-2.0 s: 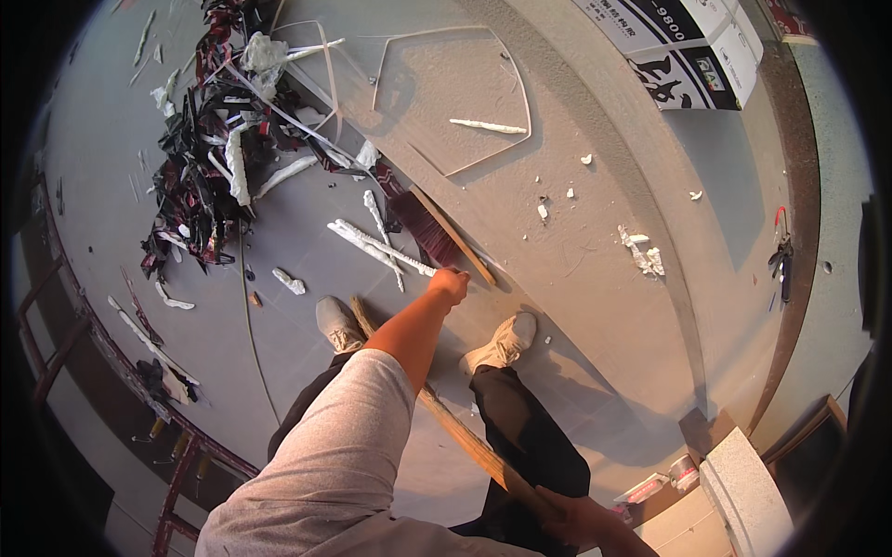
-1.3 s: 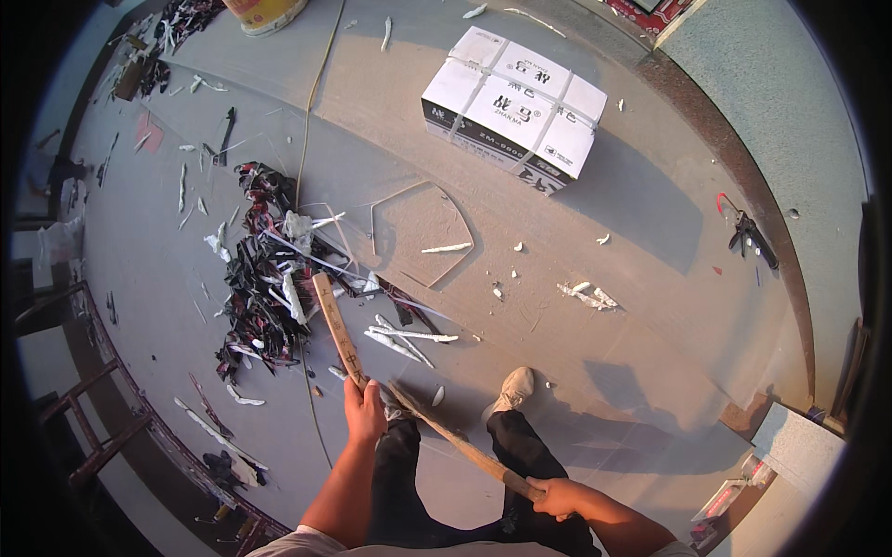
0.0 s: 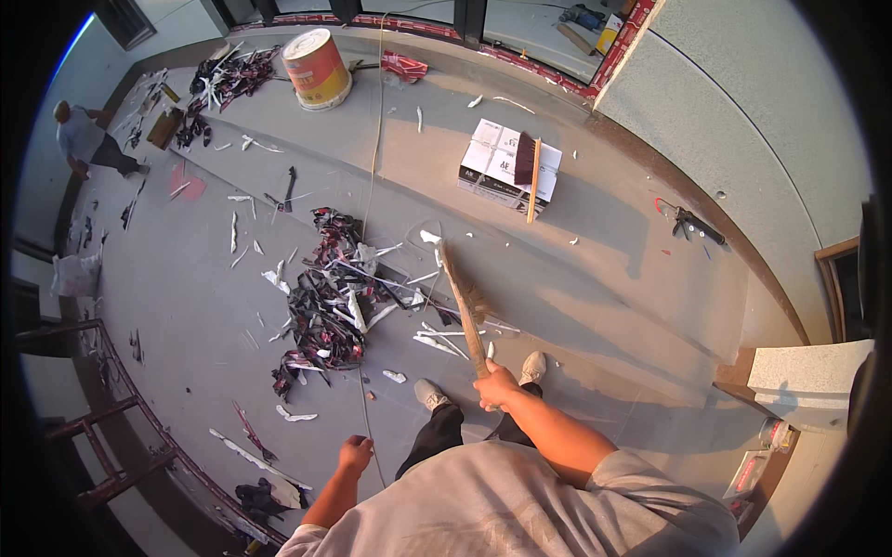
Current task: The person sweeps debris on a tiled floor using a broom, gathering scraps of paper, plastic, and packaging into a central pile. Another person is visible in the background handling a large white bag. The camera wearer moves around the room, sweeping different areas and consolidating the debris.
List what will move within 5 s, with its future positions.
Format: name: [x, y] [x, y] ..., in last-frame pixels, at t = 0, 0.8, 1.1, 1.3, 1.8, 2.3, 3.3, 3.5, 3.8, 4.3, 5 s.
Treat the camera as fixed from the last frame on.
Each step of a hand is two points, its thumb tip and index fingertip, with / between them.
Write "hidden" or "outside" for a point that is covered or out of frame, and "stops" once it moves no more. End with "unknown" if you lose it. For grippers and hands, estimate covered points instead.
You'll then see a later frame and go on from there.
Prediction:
straw broom: [464, 306] [327, 306] [447, 345] [536, 392] [382, 351] [233, 363] [263, 276] [223, 274] [215, 261] [332, 284] [358, 325]
pile of tape and foam scraps: [332, 299] [314, 312] [320, 309] [320, 309] [320, 309] [263, 316] [263, 323] [248, 327] [237, 336] stops
left hand: [370, 447]/[368, 448] [357, 478]/[359, 480] [358, 481]/[361, 481] [351, 483]/[353, 485] [274, 473]/[278, 474] [300, 502]/[303, 504] [314, 487]/[320, 489] [305, 463]/[311, 465] [303, 466]/[309, 467] [333, 506]/[337, 507] [307, 486]/[311, 485]
right hand: [482, 384]/[492, 362] [389, 376]/[391, 363] [537, 414]/[537, 391] [568, 444]/[569, 441] [373, 384]/[377, 383] [269, 400]/[273, 392] [278, 304]/[285, 302] [237, 289]/[240, 293] [254, 278]/[259, 266] [371, 300]/[378, 298] [429, 355]/[437, 343]

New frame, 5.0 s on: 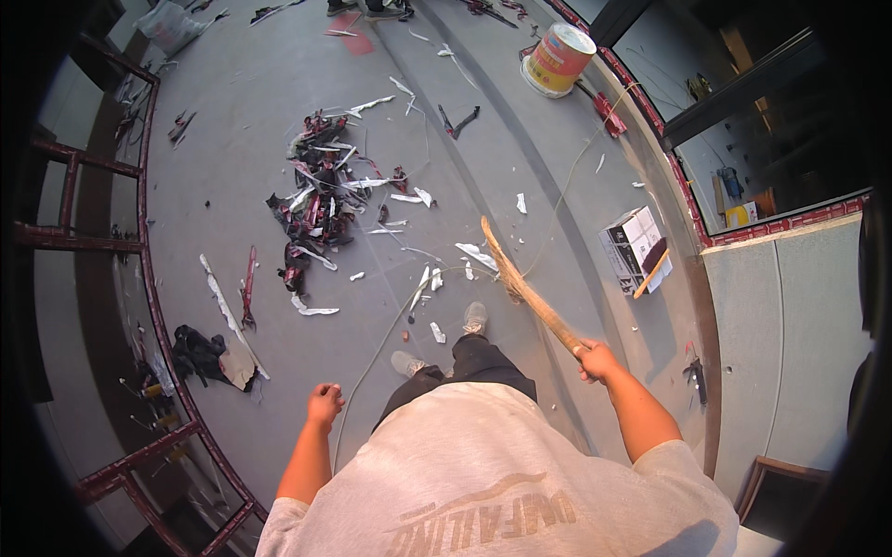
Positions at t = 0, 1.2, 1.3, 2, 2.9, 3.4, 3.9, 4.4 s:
straw broom: [527, 290] [629, 339] [626, 339] [534, 383] [513, 339] [477, 296] [538, 305] [513, 309]
left hand: [336, 387]/[337, 389] [421, 440]/[418, 441] [419, 441]/[415, 441] [377, 498]/[378, 499] [385, 503]/[385, 503] [378, 486]/[377, 487] [380, 384]/[376, 383] [305, 339]/[304, 341]
right hand: [577, 349]/[576, 343] [659, 362]/[660, 367] [657, 364]/[658, 368] [555, 414]/[548, 417] [534, 380]/[532, 376] [483, 332]/[481, 331] [566, 374]/[565, 373] [509, 321]/[508, 324]

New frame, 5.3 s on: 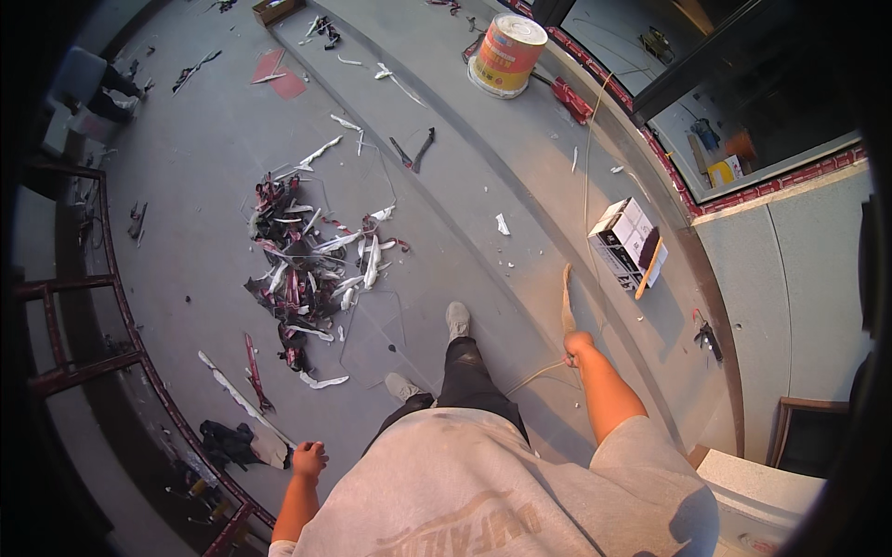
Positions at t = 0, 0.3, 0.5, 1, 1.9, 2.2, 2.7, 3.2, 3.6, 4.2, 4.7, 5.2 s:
straw broom: [569, 311] [480, 238] [452, 195] [597, 172] [701, 250] [679, 204] [643, 157] [604, 96] [596, 105] [608, 105] [571, 128] [616, 99]
crumpled red packaging: [573, 100] [573, 100] [573, 100] [573, 100] [573, 100] [573, 100] [573, 100] [573, 100] [582, 95] [594, 93] [618, 74] [618, 74]
left hand: [320, 443]/[319, 444] [335, 418]/[335, 419] [345, 395]/[345, 396] [330, 384]/[331, 387] [352, 306]/[344, 300] [345, 287]/[345, 280] [371, 276]/[369, 281] [370, 304]/[372, 316] [372, 340]/[363, 337] [379, 337]/[374, 327] [381, 313]/[380, 317] [385, 351]/[380, 340]
right hand: [568, 341]/[566, 340] [487, 285]/[484, 283] [494, 256]/[496, 245] [603, 241]/[612, 229] [701, 265]/[699, 270] [681, 222]/[678, 227] [669, 205]/[669, 196] [639, 157]/[637, 147] [628, 143]/[623, 138] [641, 156]/[642, 151] [633, 189]/[631, 180] [632, 139]/[632, 138]

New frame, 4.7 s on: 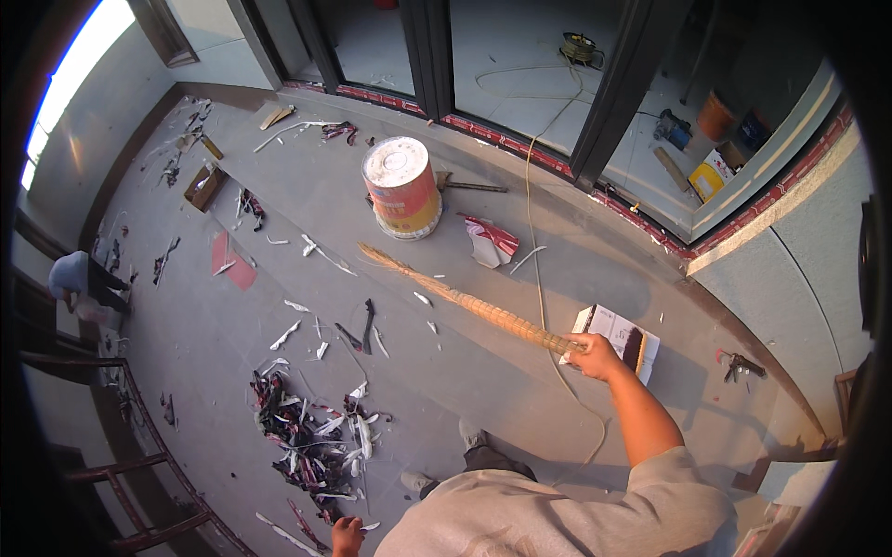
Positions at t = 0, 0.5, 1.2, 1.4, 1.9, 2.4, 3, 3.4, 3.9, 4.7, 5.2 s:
straw broom: [474, 304] [533, 207] [519, 238] [517, 255] [527, 268] [499, 296] [470, 424] [321, 344] [267, 314] [346, 163] [409, 193]
crumpled red packaging: [489, 240] [489, 240] [468, 247] [471, 240] [369, 294] [355, 307] [355, 307] [353, 307] [227, 300] [250, 290] [250, 290]
left hand: [355, 518]/[357, 518] [368, 540]/[364, 531] [369, 516]/[369, 516] [367, 514]/[368, 514] [368, 523]/[369, 524] [368, 518]/[367, 518] [359, 535]/[362, 535] [307, 528]/[311, 528] [318, 541]/[321, 543] [240, 442]/[244, 443] [250, 430]/[254, 433]
right hand: [570, 353]/[568, 334] [566, 258]/[571, 249] [580, 309]/[579, 300] [545, 311]/[545, 304] [582, 340]/[585, 326] [550, 373]/[554, 354] [481, 437]/[480, 437] [308, 364]/[310, 362] [301, 348]/[311, 327] [361, 196]/[372, 182] [425, 276]/[443, 265]

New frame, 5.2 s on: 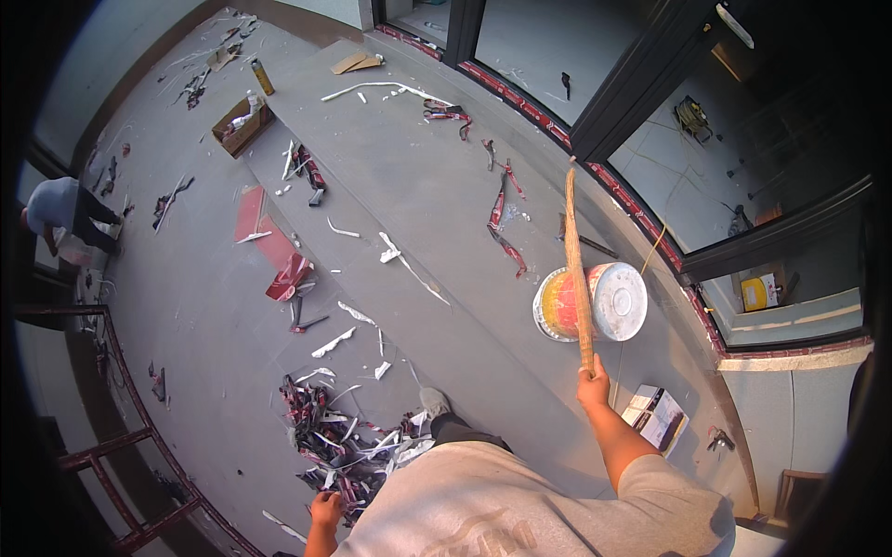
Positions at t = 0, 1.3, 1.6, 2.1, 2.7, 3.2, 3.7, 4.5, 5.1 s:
straw broom: [576, 267] [497, 315] [433, 300] [520, 236] [386, 196] [461, 136] [407, 89] [350, 40] [355, 38]
long curved white foam strip: [383, 85] [383, 85] [383, 85] [383, 85] [383, 85] [383, 85] [362, 81] [281, 99] [281, 99]
left hand: [337, 494]/[338, 495] [300, 508]/[301, 509] [302, 513]/[303, 514] [307, 508]/[303, 503] [255, 388]/[256, 389] [255, 407]/[257, 405] [235, 295]/[237, 299] [241, 221]/[243, 227] [281, 185]/[282, 195]
right hand: [583, 369]/[594, 357] [517, 358]/[518, 345] [486, 375]/[498, 350] [516, 286]/[517, 286] [422, 246]/[430, 231] [465, 171]/[468, 171] [428, 127]/[438, 122] [376, 51]/[385, 47] [378, 43]/[381, 44]

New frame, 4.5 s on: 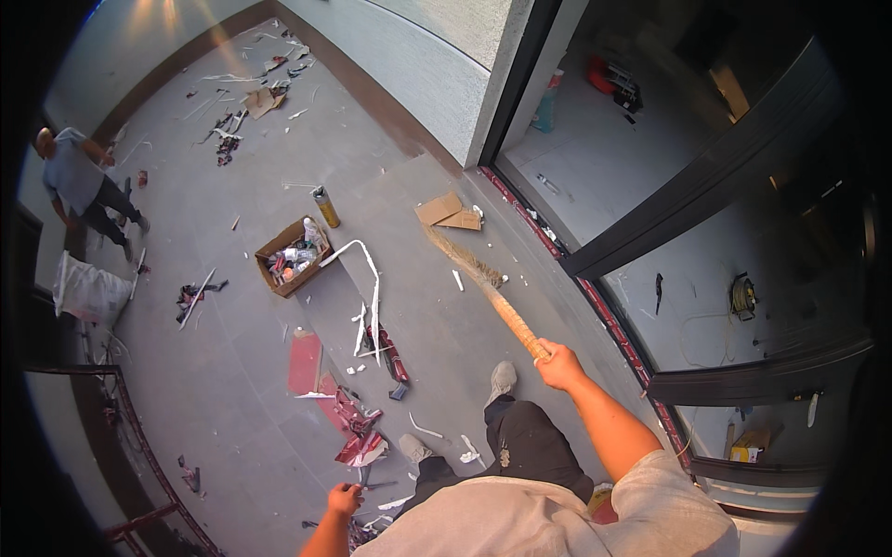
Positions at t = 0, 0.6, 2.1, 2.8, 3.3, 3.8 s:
straw broom: [496, 297] [472, 218] [471, 283] [487, 280] [488, 284] [507, 302]
brown cardboard piece: [446, 212] [440, 208] [389, 310] [389, 310] [389, 310] [371, 321]
left hand: [358, 486]/[358, 487] [414, 482]/[412, 484] [407, 488]/[408, 489] [410, 477]/[415, 483] [387, 501]/[388, 503] [381, 500]/[382, 503]
right hand: [539, 359]/[544, 339] [505, 248]/[504, 240] [512, 350]/[514, 329] [522, 336]/[526, 319] [508, 338]/[513, 326] [540, 366]/[549, 351]

